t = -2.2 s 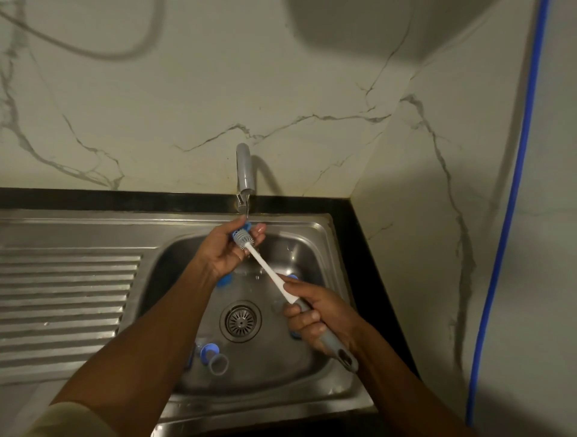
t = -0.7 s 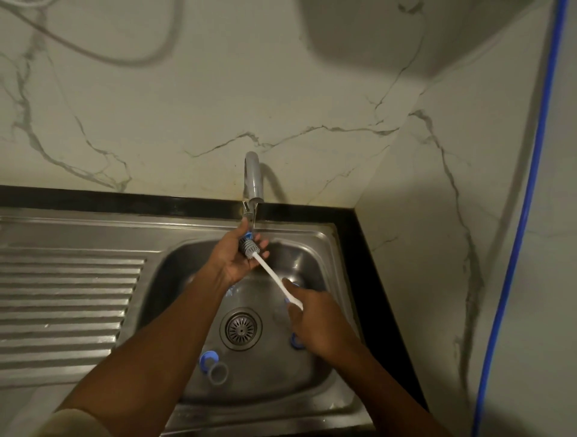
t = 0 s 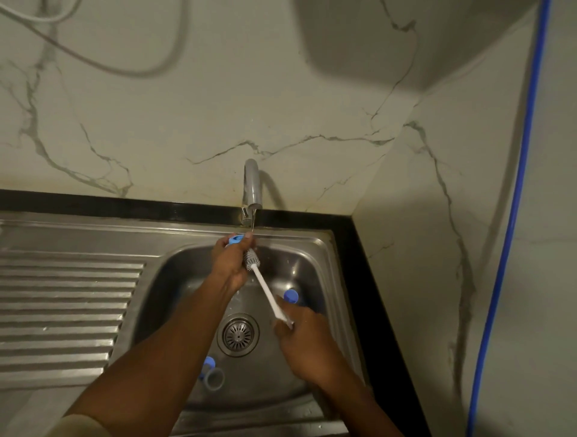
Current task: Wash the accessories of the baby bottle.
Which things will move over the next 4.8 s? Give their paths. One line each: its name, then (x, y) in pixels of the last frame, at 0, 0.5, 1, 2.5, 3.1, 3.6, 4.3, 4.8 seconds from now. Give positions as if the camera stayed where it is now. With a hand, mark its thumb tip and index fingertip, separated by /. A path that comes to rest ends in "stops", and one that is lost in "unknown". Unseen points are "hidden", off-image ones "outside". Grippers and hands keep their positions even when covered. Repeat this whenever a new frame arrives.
white and gray bottle brush: (286, 322) (276, 290) (276, 304) (272, 304) (269, 293) (272, 304) (270, 300) (277, 283)
light blue bottle screw ring: (236, 239) (252, 248) (243, 245) (247, 251) (246, 246) (244, 250) (243, 251) (256, 252)
left hand: (250, 238)/(242, 234) (254, 242)/(257, 237) (247, 241)/(252, 239) (248, 239)/(251, 239) (245, 237)/(249, 236) (245, 240)/(249, 239) (245, 241)/(249, 240) (256, 243)/(260, 241)
right hand: (278, 318)/(260, 299) (275, 292)/(269, 269) (274, 307)/(264, 282) (268, 304)/(260, 280) (265, 293)/(260, 270) (268, 305)/(261, 279) (267, 299)/(259, 278) (274, 284)/(268, 264)

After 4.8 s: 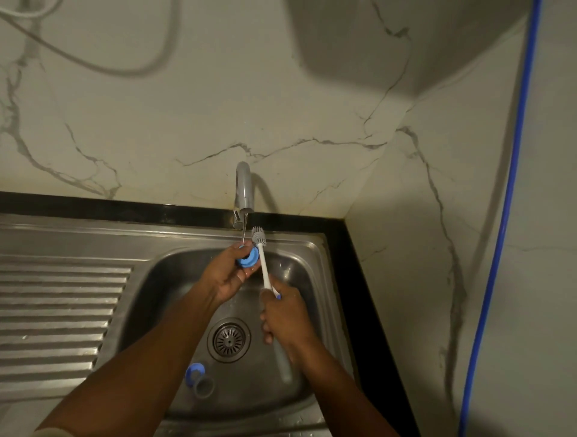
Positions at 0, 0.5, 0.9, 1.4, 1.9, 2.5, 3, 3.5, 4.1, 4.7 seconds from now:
white and gray bottle brush: (269, 289) (270, 300) (256, 309) (263, 306) (366, 322) (371, 320) stops
light blue bottle screw ring: (248, 257) (243, 251) (234, 248) (246, 250) (245, 249) (249, 255) (252, 260) (205, 297) outside outside
left hand: (248, 247)/(252, 245) (238, 237)/(242, 230) (230, 241)/(237, 239) (243, 241)/(247, 242) (249, 241)/(248, 239) (252, 256)/(257, 252) (269, 263)/(253, 254) (223, 308)/(203, 311) outside outside
right hand: (266, 290)/(260, 270) (266, 295)/(262, 273) (249, 305)/(248, 278) (251, 303)/(254, 279) (370, 329)/(370, 330) (360, 340)/(371, 316) (305, 325)/(307, 299) (215, 338)/(211, 319) outside outside

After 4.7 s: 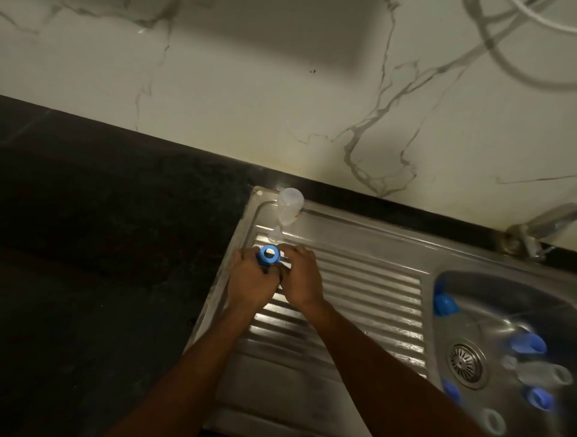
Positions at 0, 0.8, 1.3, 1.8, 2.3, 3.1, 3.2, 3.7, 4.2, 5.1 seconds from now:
blue dome bottle cap: (445, 305) (445, 305) (436, 304) (491, 318) (526, 306) (543, 330) (549, 333) (551, 307) (553, 298) (552, 294)
left hand: (275, 269)/(264, 255) (476, 359)/(468, 344) (485, 383)/(480, 368) (511, 368)/(509, 358) (529, 351)/(523, 330) (562, 322)/(560, 326) (565, 325)/(569, 334) (569, 300)/(575, 309) outside/(565, 289) outside/(568, 285)
right hand: (280, 268)/(274, 248) (474, 329)/(465, 310) (436, 312)/(445, 299) (495, 328)/(497, 310) (542, 298)/(532, 307) outside outside outside outside outside

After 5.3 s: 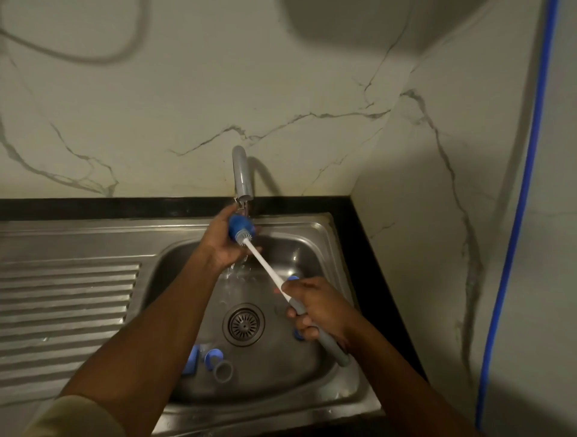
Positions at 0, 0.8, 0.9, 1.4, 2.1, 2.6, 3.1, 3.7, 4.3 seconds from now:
white and gray bottle brush: (288, 295) (304, 291) (293, 289) (292, 283) (304, 278) (304, 287) (284, 293) (281, 282) (275, 294)
blue dome bottle cap: (240, 227) (243, 230) (247, 227) (244, 221) (247, 231) (247, 231) (240, 232) (253, 242) (243, 238)
left hand: (243, 208)/(251, 215) (244, 218)/(246, 219) (244, 215)/(249, 218) (243, 215)/(248, 210) (245, 215)/(248, 218) (249, 215)/(249, 219) (244, 213)/(245, 216) (249, 229)/(262, 228) (246, 217)/(250, 222)
right hand: (285, 285)/(275, 296) (295, 286)/(293, 291) (288, 285)/(284, 298) (290, 279)/(283, 291) (300, 276)/(303, 272) (294, 282)/(294, 286) (282, 292)/(276, 299) (282, 284)/(274, 295) (271, 295)/(264, 306)

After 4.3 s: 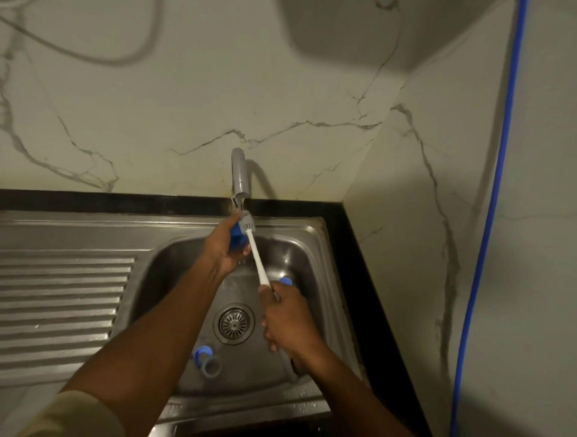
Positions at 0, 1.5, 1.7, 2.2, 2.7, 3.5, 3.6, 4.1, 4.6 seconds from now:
white and gray bottle brush: (266, 285) (265, 287) (271, 277) (264, 290) (268, 269) (249, 296) (260, 285) (376, 313) (380, 302)
left hand: (242, 215)/(245, 221) (226, 221)/(236, 224) (252, 211)/(253, 218) (228, 217)/(241, 223) (226, 226)/(239, 230) (228, 223)/(242, 230) (235, 225)/(249, 231) (245, 219)/(250, 221) (249, 222)/(233, 215)
right hand: (262, 287)/(255, 297) (264, 287)/(255, 297) (270, 276)/(261, 287) (261, 293)/(254, 305) (266, 271)/(256, 280) (249, 297)/(241, 316) (261, 288)/(255, 305) (378, 325)/(383, 312) (365, 335)/(378, 308)

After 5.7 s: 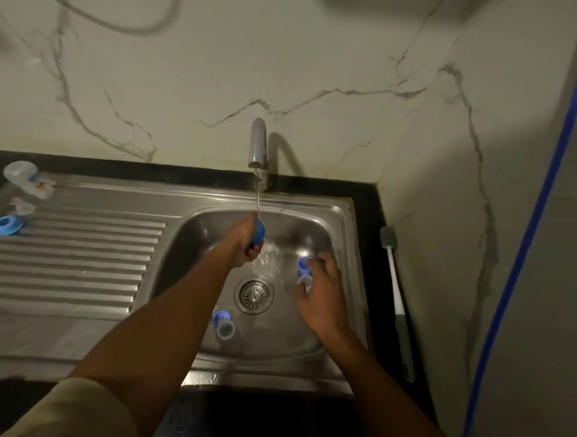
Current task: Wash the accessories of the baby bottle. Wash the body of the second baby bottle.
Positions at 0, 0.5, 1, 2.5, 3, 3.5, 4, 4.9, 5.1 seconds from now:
blue dome bottle cap: (257, 232) (258, 197) (251, 237) (12, 247) outside outside outside hidden hidden
clear baby bottle body: (225, 328) (225, 328) hidden hidden hidden hidden (228, 330) (254, 231) (239, 225)
left hand: (257, 213)/(261, 234) (260, 178)/(255, 168) (245, 240)/(241, 234) outside (49, 266)/(56, 253) (213, 299)/(221, 281) (216, 321)/(224, 317) (230, 248)/(231, 251) (241, 226)/(244, 226)
right hand: (299, 282)/(303, 261) (245, 204)/(242, 167) (244, 241)/(250, 235) outside (60, 252)/(61, 230) (226, 297)/(231, 287) (222, 340)/(222, 320) (250, 222)/(260, 214) (248, 213)/(247, 221)

